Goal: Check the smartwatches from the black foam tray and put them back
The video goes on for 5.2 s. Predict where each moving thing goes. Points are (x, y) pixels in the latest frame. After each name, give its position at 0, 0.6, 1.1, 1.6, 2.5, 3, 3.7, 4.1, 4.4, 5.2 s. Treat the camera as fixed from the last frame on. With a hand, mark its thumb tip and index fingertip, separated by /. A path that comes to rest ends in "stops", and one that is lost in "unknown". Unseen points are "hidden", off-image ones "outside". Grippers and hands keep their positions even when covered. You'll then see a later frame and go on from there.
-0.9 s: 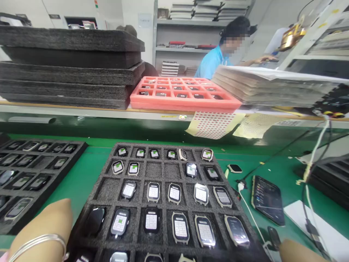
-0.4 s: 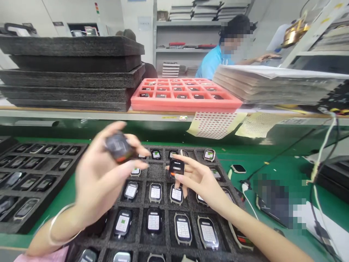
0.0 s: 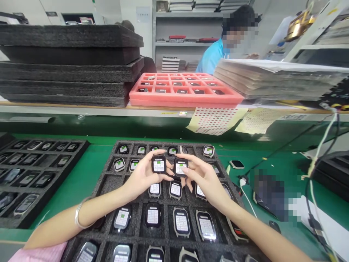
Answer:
black smartwatch: (181, 167) (182, 167) (184, 170) (179, 169) (174, 166) stops
black smartwatch: (130, 188) (130, 188) (130, 188) (130, 188) (130, 188) (131, 191) (136, 178) (161, 162) (159, 163) (162, 171)
silver smartwatch: hidden hidden hidden hidden hidden (225, 200) (233, 185) (187, 160) (187, 166) (189, 175)
left hand: (168, 176)/(166, 152) (164, 168)/(165, 150) (166, 170)/(166, 151) (165, 172)/(163, 148) (158, 172)/(157, 159) (131, 195)/(135, 188) (136, 189)/(137, 169) (171, 171)/(168, 154) (162, 174)/(165, 157) (169, 167)/(169, 163)
right hand: (181, 167)/(176, 155) (181, 173)/(176, 153) (184, 166)/(177, 157) (178, 175)/(174, 156) (198, 184)/(198, 178) (223, 211)/(216, 200) (242, 194)/(223, 176) (186, 166)/(186, 152) (182, 173)/(185, 156) (192, 167)/(185, 161)

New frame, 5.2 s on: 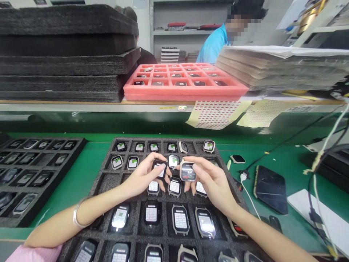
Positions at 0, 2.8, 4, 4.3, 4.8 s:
black smartwatch: (159, 170) (137, 160) (159, 168) stops
left hand: (167, 165)/(167, 161) (159, 171)/(153, 147) (169, 178)/(166, 160) (169, 174)/(167, 163) (169, 182)/(166, 161)
right hand: (192, 165)/(184, 159) (188, 176)/(185, 150) (190, 175)/(182, 153) (189, 170)/(180, 158) (184, 186)/(179, 156)

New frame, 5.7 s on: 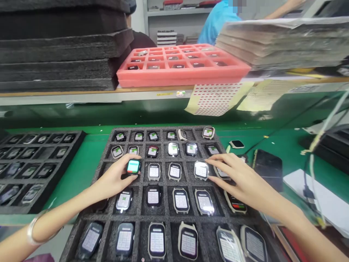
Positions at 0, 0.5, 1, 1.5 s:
silver smartwatch: (201, 170) (201, 170) (198, 169) (192, 158)
left hand: (137, 174)/(141, 158) (137, 172)/(137, 157) (133, 174)/(136, 157) (153, 176)/(153, 166)
right hand: (212, 176)/(204, 162) (197, 175)/(194, 161) (198, 172)/(194, 159) (190, 169)/(189, 148)

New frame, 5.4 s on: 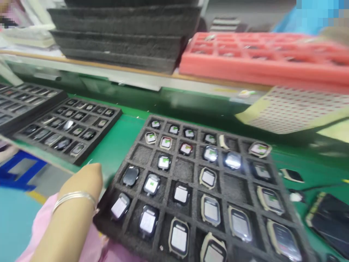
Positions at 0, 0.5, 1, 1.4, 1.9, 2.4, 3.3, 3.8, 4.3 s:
silver smartwatch: hidden (211, 153) (211, 157) (206, 154) (206, 157) (203, 156) (203, 160) (195, 164) (183, 168)
silver smartwatch: hidden (275, 183) outside (254, 176) (253, 179) (251, 179) (247, 185) (243, 192) (244, 194)
left hand: (96, 173)/(98, 182) (221, 173)/(228, 134) (234, 178)/(232, 143) (218, 162)/(223, 139) (223, 159)/(221, 143) (220, 170)/(218, 141) (221, 176)/(219, 146) (200, 179)/(204, 159) (149, 189)/(155, 177)

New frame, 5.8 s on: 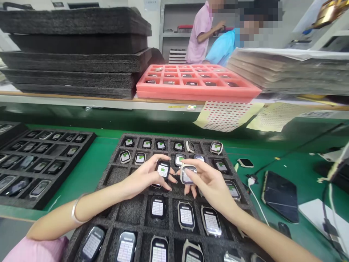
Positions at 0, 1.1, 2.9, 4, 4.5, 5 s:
silver smartwatch: (188, 175) hidden (198, 161) (191, 168) (191, 174) (188, 172)
left hand: (167, 177)/(171, 159) (170, 168)/(175, 161) unknown

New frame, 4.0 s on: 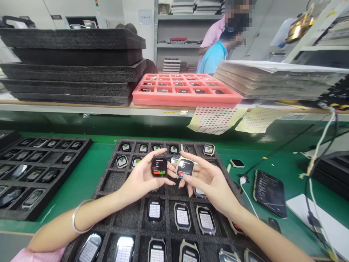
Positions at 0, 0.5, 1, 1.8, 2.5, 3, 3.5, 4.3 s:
black smartwatch: (159, 167) (158, 169) (158, 168) (128, 209) hidden hidden hidden hidden
silver smartwatch: (185, 168) (185, 174) (182, 172) (170, 183) (170, 183) (170, 183) (170, 183) hidden
black smartwatch: (154, 210) (154, 210) (154, 210) (154, 210) (154, 218) (143, 218) (160, 218) (190, 218)
silver smartwatch: (206, 219) (206, 219) (206, 219) (206, 219) (204, 224) (238, 247) outside (225, 212)
left hand: (170, 177)/(168, 149) (168, 168)/(170, 154) (169, 177)/(165, 150) (133, 220)/(136, 198) (150, 220)/(154, 204) (150, 230)/(151, 195) (166, 235)/(171, 198) (202, 210)/(194, 186)
right hand: (185, 175)/(180, 151) (188, 171)/(179, 158) (182, 183)/(177, 156) (201, 204)/(196, 196) (208, 232)/(201, 216) outside/(225, 217) outside/(242, 250) (226, 201)/(213, 189)

